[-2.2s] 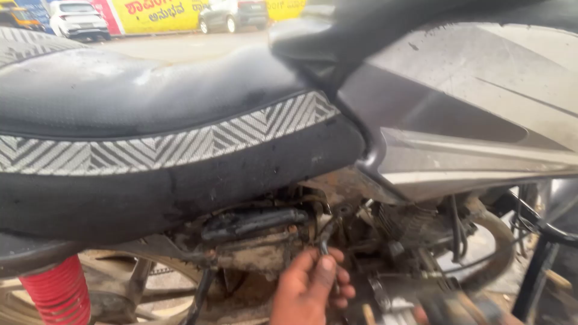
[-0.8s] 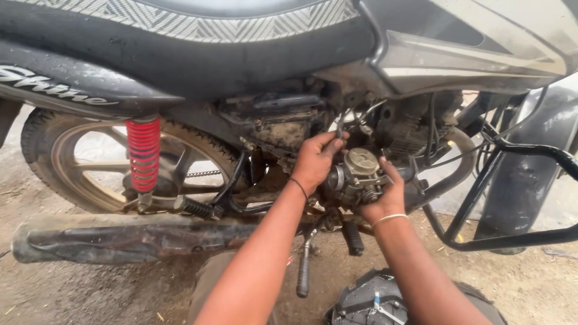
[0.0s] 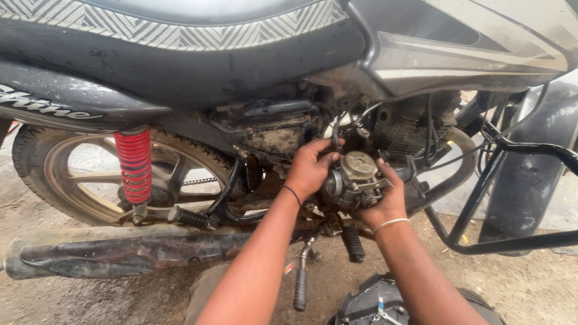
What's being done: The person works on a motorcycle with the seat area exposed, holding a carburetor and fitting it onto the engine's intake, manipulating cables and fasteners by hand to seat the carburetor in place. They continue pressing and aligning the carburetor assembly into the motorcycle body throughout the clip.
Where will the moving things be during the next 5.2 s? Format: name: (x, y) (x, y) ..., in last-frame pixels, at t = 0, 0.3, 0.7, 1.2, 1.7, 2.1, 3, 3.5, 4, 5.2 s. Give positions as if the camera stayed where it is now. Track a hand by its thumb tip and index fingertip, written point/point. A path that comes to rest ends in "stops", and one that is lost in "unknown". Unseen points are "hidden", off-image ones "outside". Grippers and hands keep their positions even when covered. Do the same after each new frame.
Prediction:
metal carburetor: (357, 181) (361, 179) (360, 178) (361, 179) (367, 175) (369, 173) (364, 178) stops
left hand: (339, 155)/(344, 141) (342, 156)/(348, 145) (343, 152)/(345, 143) (342, 158)/(345, 154) (343, 156)/(351, 154) (344, 154)/(347, 144) (342, 158)/(341, 146) (343, 160)/(338, 150) stops
right hand: (380, 160)/(364, 162) (384, 159)/(366, 161) (384, 158)/(369, 160) (388, 157)/(377, 164) (396, 156)/(380, 157) (401, 162)/(384, 153) (391, 164)/(368, 157) (384, 166)/(360, 158) (386, 165)/(364, 158) (393, 167)/(368, 160)

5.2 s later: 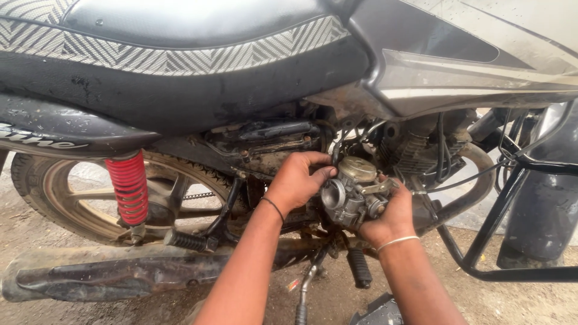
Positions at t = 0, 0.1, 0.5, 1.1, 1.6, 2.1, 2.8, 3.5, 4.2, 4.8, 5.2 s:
left hand: (336, 172)/(335, 164) (336, 172)/(337, 163) (332, 171)/(332, 156) (336, 174)/(335, 167) (331, 171)/(335, 163) (332, 169)/(331, 165) (330, 164)/(337, 162) (330, 160)/(338, 158) (334, 171)/(337, 166) (332, 165)/(330, 151) (319, 168)/(341, 142)

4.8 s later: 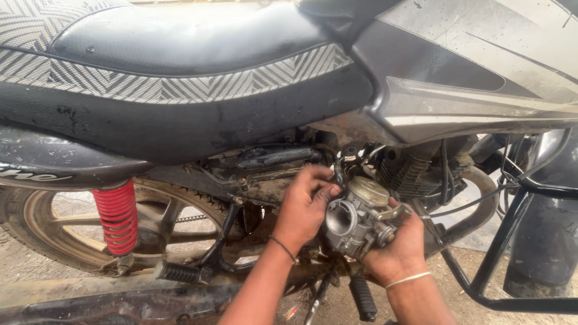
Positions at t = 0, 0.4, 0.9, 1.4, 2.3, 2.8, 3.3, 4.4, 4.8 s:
metal carburetor: (361, 217) (360, 214) (361, 214) (359, 218) (357, 215) (360, 213) (357, 219) (376, 224) (372, 228)
left hand: (339, 189)/(336, 173) (327, 193)/(350, 166) (339, 191)/(346, 178) (333, 196)/(333, 157) (338, 188)/(341, 182) (334, 186)/(345, 184) (337, 187)/(343, 183) (351, 194)/(362, 191) (353, 193)/(361, 192)
right hand: (396, 204)/(369, 196) (397, 203)/(372, 194) (396, 201)/(371, 192) (395, 201)/(371, 193) (397, 204)/(380, 196) (401, 205)/(383, 196) (395, 206)/(370, 196) (416, 214)/(392, 206) (410, 218)/(383, 209)

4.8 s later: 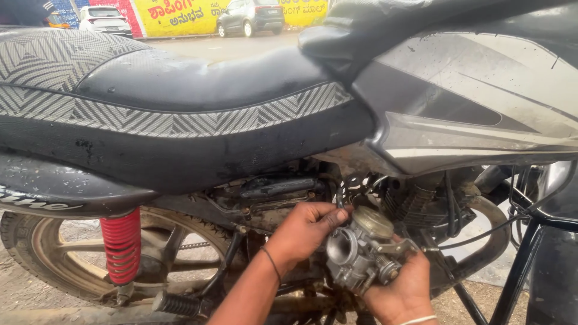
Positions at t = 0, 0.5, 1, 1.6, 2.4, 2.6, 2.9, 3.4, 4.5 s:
metal carburetor: (365, 250) (363, 243) (367, 232) (361, 231) (359, 228) (360, 226) stops
black cable with elbow fitting: (340, 199) (336, 198) (337, 193) (333, 186) (335, 195) (336, 195) (334, 188) stops
left hand: (345, 215)/(353, 215) (341, 217)/(347, 205) (337, 209)/(331, 179) (331, 207)/(343, 185) (332, 208)/(341, 181) (334, 208)/(340, 183) (337, 205)/(331, 178) (338, 200)/(331, 187) (336, 202)/(338, 197)
right hand: (401, 240)/(376, 231) (397, 230)/(377, 222) (392, 210)/(373, 211) (388, 208)/(368, 208) (386, 207)/(368, 206) (386, 207)/(365, 203) stops

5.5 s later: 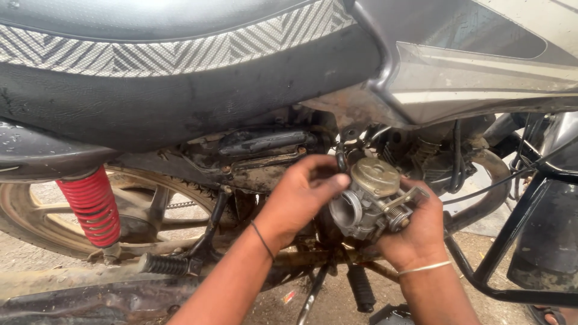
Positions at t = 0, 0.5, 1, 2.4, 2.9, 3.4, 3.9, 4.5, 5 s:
right hand: (402, 179)/(378, 171) (403, 184)/(379, 176) (406, 182)/(381, 174) (404, 186)/(379, 178) (406, 184)/(381, 177) (409, 181)/(382, 174) (407, 184)/(379, 174) (406, 184)/(379, 175) (411, 188)/(387, 180)

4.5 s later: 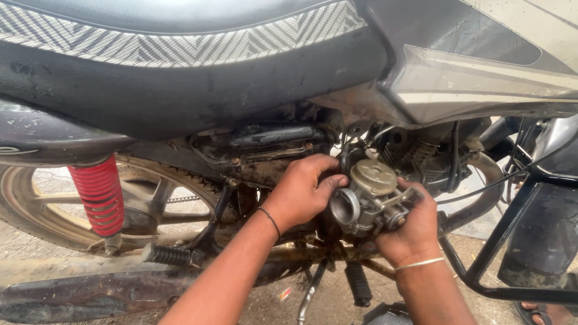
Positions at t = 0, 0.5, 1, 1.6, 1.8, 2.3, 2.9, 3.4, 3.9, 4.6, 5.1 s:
metal carburetor: (369, 200) (374, 200) (376, 199) (373, 200) (372, 201) (371, 200) (374, 198) (379, 200) (383, 200) (377, 198) (377, 199)
black cable with elbow fitting: (344, 161) (349, 160) (352, 159) (350, 160) (349, 161) (347, 161) (348, 159) (356, 162) (360, 161) (349, 159) (351, 160)
left hand: (346, 180)/(344, 170) (350, 181)/(347, 171) (353, 179)/(350, 167) (352, 182)/(347, 174) (349, 181)/(349, 173) (350, 181)/(346, 171) (351, 181)/(345, 175) (357, 183)/(348, 184) (360, 184)/(350, 183) (349, 184)/(344, 174) (349, 184)/(352, 173)
right hand: (401, 179)/(377, 172) (406, 184)/(383, 177) (406, 185)/(385, 179) (404, 184)/(384, 176) (402, 183)/(383, 176) (404, 182)/(383, 176) (409, 180)/(385, 175) (409, 184)/(381, 175) (414, 182)/(385, 177) (413, 177)/(382, 172) (411, 178)/(383, 172)

